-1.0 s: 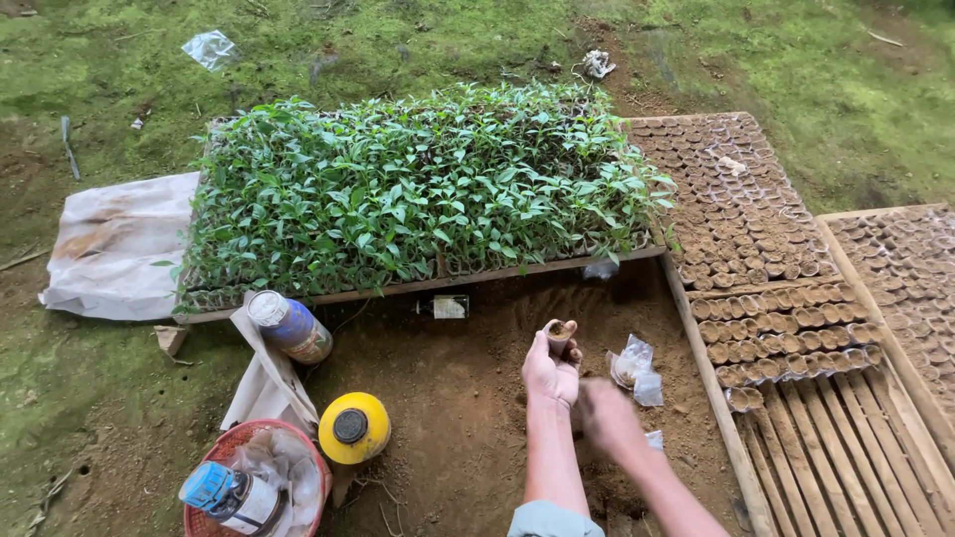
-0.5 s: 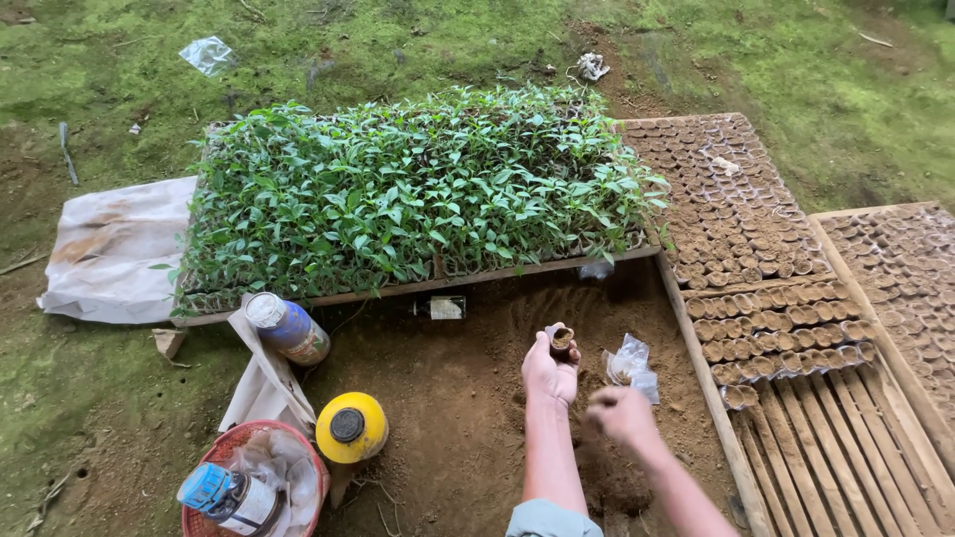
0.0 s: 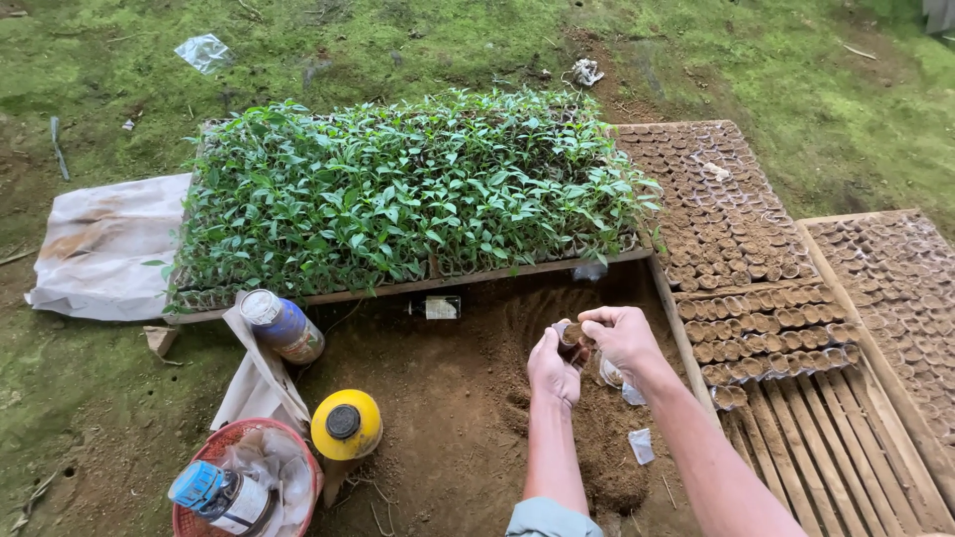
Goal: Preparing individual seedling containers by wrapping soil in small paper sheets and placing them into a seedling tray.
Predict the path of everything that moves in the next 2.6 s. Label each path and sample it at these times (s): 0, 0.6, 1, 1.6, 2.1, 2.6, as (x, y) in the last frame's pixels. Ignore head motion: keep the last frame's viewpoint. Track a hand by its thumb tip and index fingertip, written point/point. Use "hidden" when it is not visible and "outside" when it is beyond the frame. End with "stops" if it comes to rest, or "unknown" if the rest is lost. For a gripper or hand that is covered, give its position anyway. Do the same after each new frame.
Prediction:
small soil-filled seedling wrapper: (570, 339) (569, 343) (546, 342) (557, 339) (559, 347) (606, 358)
left hand: (543, 326)/(563, 320) (546, 330)/(566, 322) (523, 338)/(543, 329) (534, 329)/(551, 322) (535, 336)/(558, 327) (583, 344)/(605, 343)
right hand: (584, 328)/(579, 317) (569, 334)/(580, 322) (559, 406)/(562, 414) (566, 332)/(567, 320) (568, 332)/(583, 323) (641, 356)/(644, 348)

